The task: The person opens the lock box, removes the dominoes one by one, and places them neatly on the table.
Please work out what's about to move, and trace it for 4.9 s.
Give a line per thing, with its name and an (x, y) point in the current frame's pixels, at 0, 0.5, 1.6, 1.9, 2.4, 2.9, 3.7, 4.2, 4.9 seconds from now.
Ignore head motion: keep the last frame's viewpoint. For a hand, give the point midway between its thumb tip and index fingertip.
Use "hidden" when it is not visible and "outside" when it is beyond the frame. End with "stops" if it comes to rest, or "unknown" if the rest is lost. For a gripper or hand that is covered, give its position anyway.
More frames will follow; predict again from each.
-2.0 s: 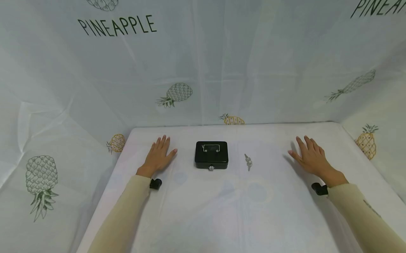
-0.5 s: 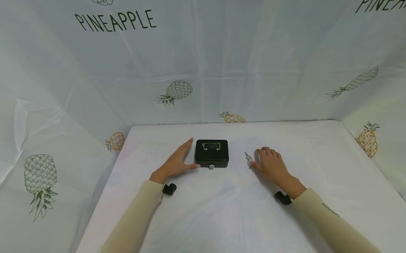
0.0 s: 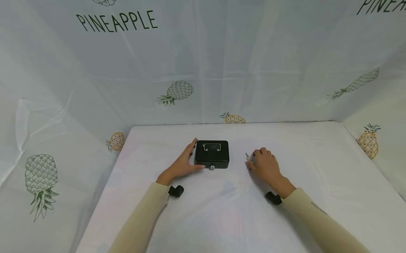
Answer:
silver keys on a ring: (249, 159) (249, 157) (246, 161) (236, 167) (221, 172) (216, 170) (213, 170) (212, 174) (212, 176)
right hand: (254, 162) (253, 161) (249, 167) (241, 173) (225, 179) (221, 178) (219, 176) (214, 172) (215, 172)

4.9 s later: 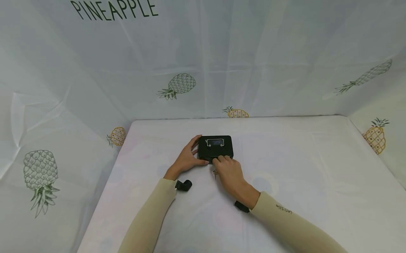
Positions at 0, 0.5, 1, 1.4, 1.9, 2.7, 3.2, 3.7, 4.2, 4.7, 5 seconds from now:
left hand: (206, 149) (206, 149) (206, 150) (206, 150) (205, 150) (205, 150) (205, 147) (205, 144) (203, 142) (202, 140) (202, 138)
right hand: (218, 168) (218, 170) (219, 172) (227, 160) (231, 151) (228, 151) (228, 148) (228, 145) (228, 142) (227, 139) (228, 137)

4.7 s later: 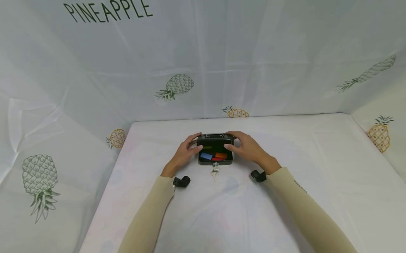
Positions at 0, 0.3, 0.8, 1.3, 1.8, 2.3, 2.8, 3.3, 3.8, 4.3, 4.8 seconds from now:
left hand: (202, 141) (202, 139) (200, 135) (197, 132) (196, 133) (198, 134) (201, 139) (203, 150) stops
right hand: (227, 140) (227, 138) (229, 132) (233, 131) (233, 131) (232, 131) (231, 134) (232, 140) (228, 150) (224, 159) (223, 161)

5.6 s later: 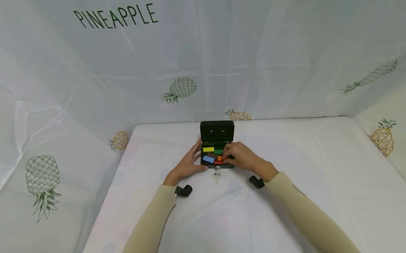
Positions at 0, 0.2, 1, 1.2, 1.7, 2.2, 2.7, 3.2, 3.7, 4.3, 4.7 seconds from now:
orange domino: (221, 158) (221, 158) (222, 158) (222, 158) (223, 157) (230, 151) (247, 147) (256, 145) (257, 142) stops
right hand: (225, 164) (225, 163) (226, 161) (226, 161) (227, 160) (235, 154) (252, 151) (262, 147) (263, 144) stops

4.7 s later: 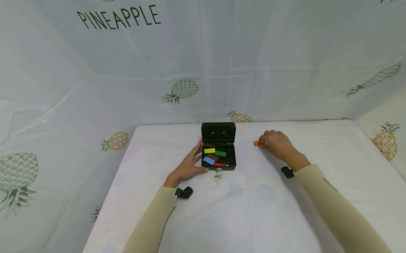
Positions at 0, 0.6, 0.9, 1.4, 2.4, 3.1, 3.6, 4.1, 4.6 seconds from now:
red domino: (220, 164) (220, 164) (220, 164) (220, 164) (220, 163) (221, 163) (225, 157) (241, 151) (257, 153)
right hand: (264, 145) (244, 151) (233, 157) (223, 164) (224, 163) (224, 165) (228, 160) (246, 155) (263, 156)

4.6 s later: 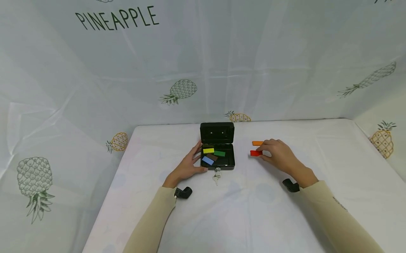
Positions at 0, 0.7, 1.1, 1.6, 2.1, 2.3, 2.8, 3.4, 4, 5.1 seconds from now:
right hand: (262, 156) (266, 152) (266, 151) (265, 151) (255, 151) (245, 153) (222, 159) (210, 161) (210, 161) (216, 163)

